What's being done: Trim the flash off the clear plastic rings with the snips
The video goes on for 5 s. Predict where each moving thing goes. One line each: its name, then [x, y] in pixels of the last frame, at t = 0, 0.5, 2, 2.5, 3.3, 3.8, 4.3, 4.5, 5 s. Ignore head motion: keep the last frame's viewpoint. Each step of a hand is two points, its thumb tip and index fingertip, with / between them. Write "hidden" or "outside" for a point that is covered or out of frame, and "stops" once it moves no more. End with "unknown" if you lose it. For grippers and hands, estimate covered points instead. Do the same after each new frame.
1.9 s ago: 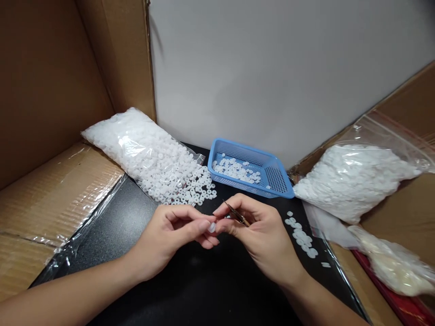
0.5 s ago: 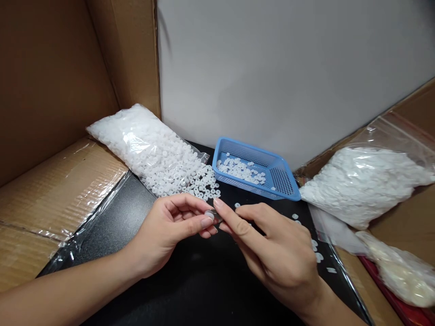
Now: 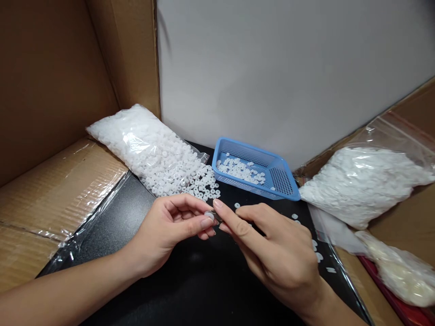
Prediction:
metal snips: [218, 219] [218, 220] hidden hidden [203, 210] [209, 219] [204, 216] [207, 221] [213, 224]

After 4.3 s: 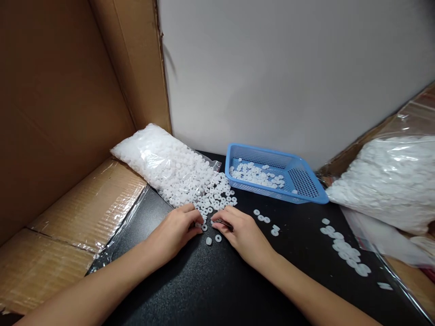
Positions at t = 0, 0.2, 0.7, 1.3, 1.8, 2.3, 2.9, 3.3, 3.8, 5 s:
metal snips: [224, 224] [227, 229] [234, 232] [239, 220] [232, 218] [255, 209] [252, 225] [247, 237] [253, 246] [253, 249]
stack of clear plastic rings: hidden hidden hidden [223, 219] [218, 218] [230, 214] [222, 233] [220, 232] [220, 246] [219, 248]
left hand: [198, 228]/[201, 230] [199, 227]/[203, 232] [204, 227]/[204, 227] [205, 233]/[209, 233] [205, 229]/[209, 231] [221, 245]/[220, 251] [229, 237]/[212, 226] [223, 227]/[219, 220] [224, 236]/[222, 221] [227, 246]/[222, 221]
right hand: [216, 223]/[213, 225] [219, 226]/[218, 231] [220, 235]/[219, 235] [225, 220]/[222, 222] [220, 220]/[219, 222] [228, 215]/[236, 213] [222, 236]/[231, 232] [217, 240]/[221, 229] [214, 258]/[219, 237] [217, 260]/[218, 239]

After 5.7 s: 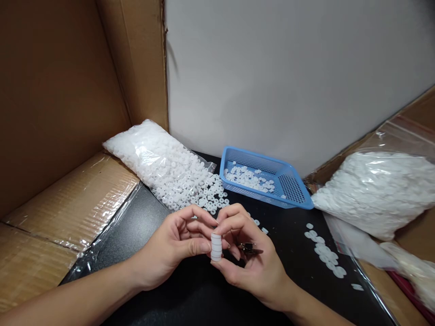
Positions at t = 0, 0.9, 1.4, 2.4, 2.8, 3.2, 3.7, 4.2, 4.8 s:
metal snips: [247, 249] [244, 248] [240, 237] [244, 242] [253, 253] [255, 251] [250, 239] [243, 249] [245, 253]
stack of clear plastic rings: [216, 247] [212, 244] [208, 233] [208, 235] [210, 235] [214, 247] [212, 244] [211, 238] [209, 243]
left hand: [220, 244]/[214, 226] [218, 243]/[212, 224] [218, 232]/[209, 217] [216, 235]/[210, 229] [217, 232]/[210, 228] [224, 252]/[216, 240] [222, 245]/[216, 238] [219, 239]/[217, 232] [215, 235]/[207, 237]
right hand: [212, 258]/[215, 238] [207, 255]/[214, 238] [207, 244]/[210, 231] [206, 244]/[216, 242] [216, 241]/[214, 242] [217, 241]/[217, 246] [219, 235]/[215, 243] [211, 243]/[215, 240] [210, 248]/[208, 238]

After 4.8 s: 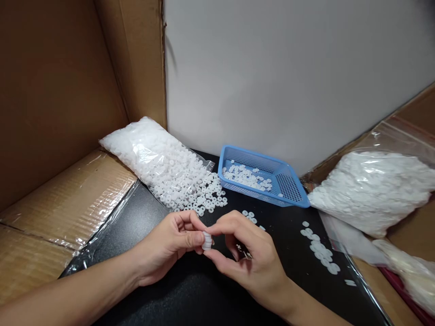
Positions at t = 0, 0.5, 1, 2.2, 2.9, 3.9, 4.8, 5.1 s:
metal snips: [243, 251] [244, 252] [243, 252] [247, 228] [249, 218] [203, 231] [236, 235] [237, 240]
stack of clear plastic rings: [207, 241] [209, 244] [208, 246] [222, 224] [242, 218] hidden hidden hidden
left hand: [213, 233]/[204, 235] [215, 239]/[203, 232] [214, 237]/[204, 232] [216, 233]/[212, 229] [193, 216]/[199, 219] [188, 230]/[187, 232] [212, 234]/[212, 212] [213, 239]/[208, 224]
right hand: [207, 246]/[205, 236] [209, 248]/[208, 241] [212, 249]/[203, 240] [223, 227]/[217, 222] [246, 221]/[240, 219] [197, 231]/[191, 232] [202, 244]/[206, 231] [201, 249]/[205, 237]

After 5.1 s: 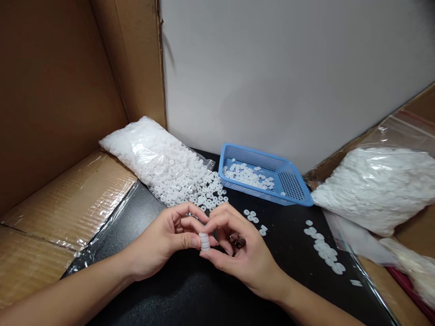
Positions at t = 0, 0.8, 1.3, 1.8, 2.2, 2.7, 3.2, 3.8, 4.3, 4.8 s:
metal snips: [237, 241] [241, 247] [240, 248] [241, 249] [242, 249] [242, 249] [241, 249] [241, 248] [250, 240] [253, 229]
stack of clear plastic rings: [205, 242] [206, 249] [207, 248] [207, 252] [208, 252] [208, 254] [208, 254] [206, 250] [209, 254] [204, 235]
left hand: [212, 240]/[207, 225] [213, 245]/[209, 230] [211, 241]/[212, 227] [212, 247]/[214, 225] [209, 239]/[215, 226] [213, 250]/[215, 229] [211, 250]/[213, 229] [205, 236]/[209, 244] [213, 255]/[207, 250] [207, 241]/[207, 217]
right hand: [201, 250]/[205, 238] [204, 260]/[206, 245] [204, 259]/[206, 244] [205, 261]/[206, 248] [206, 260]/[206, 246] [206, 261]/[206, 247] [205, 264]/[205, 246] [208, 260]/[199, 243] [211, 247]/[210, 239] [234, 222]/[225, 215]

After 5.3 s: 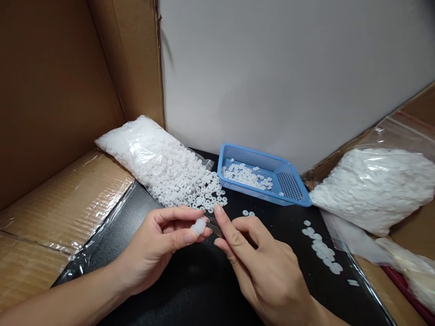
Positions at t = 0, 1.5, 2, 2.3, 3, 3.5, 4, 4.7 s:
metal snips: [217, 229] [213, 231] [222, 239] [228, 243] [246, 257] [230, 253] [229, 247] [242, 226]
stack of clear plastic rings: [198, 227] [201, 232] [203, 236] [206, 243] [206, 244] [207, 253] [208, 250] [206, 242]
left hand: [203, 232]/[199, 213] [206, 237]/[201, 219] [206, 251]/[202, 209] [207, 257]/[205, 215] [207, 250]/[209, 215] [212, 258]/[222, 216] [206, 255]/[220, 208] [208, 255]/[208, 213]
right hand: [225, 238]/[218, 204] [226, 241]/[208, 211] [237, 223]/[220, 193] [243, 227]/[221, 208] [221, 245]/[207, 235] [203, 254]/[195, 248] [201, 255]/[199, 253] [242, 236]/[219, 209]

